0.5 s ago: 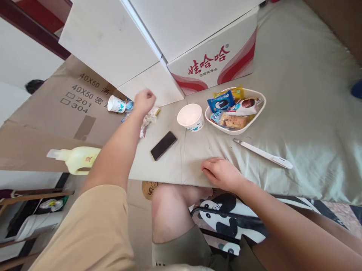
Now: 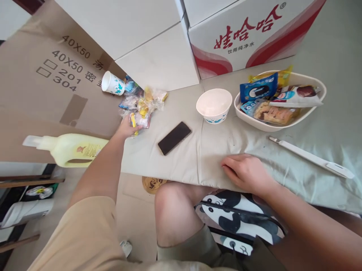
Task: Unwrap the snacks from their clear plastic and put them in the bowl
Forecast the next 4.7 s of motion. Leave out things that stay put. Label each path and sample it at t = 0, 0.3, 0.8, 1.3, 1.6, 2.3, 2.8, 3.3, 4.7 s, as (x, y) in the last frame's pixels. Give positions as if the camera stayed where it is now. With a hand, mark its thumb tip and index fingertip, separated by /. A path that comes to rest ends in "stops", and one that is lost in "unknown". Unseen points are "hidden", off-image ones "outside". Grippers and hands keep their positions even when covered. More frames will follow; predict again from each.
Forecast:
yellow snack packet in clear plastic: hidden (131, 129) (234, 142) (234, 137) (230, 147) (240, 151) (246, 147) (235, 135) hidden
right hand: (225, 166)/(226, 170) (226, 168)/(226, 173) (238, 166)/(236, 146) (248, 166)/(240, 149) (244, 167)/(239, 162) (263, 156)/(259, 147) (250, 158)/(251, 156) (291, 148)/(294, 139) (256, 166)/(255, 151)

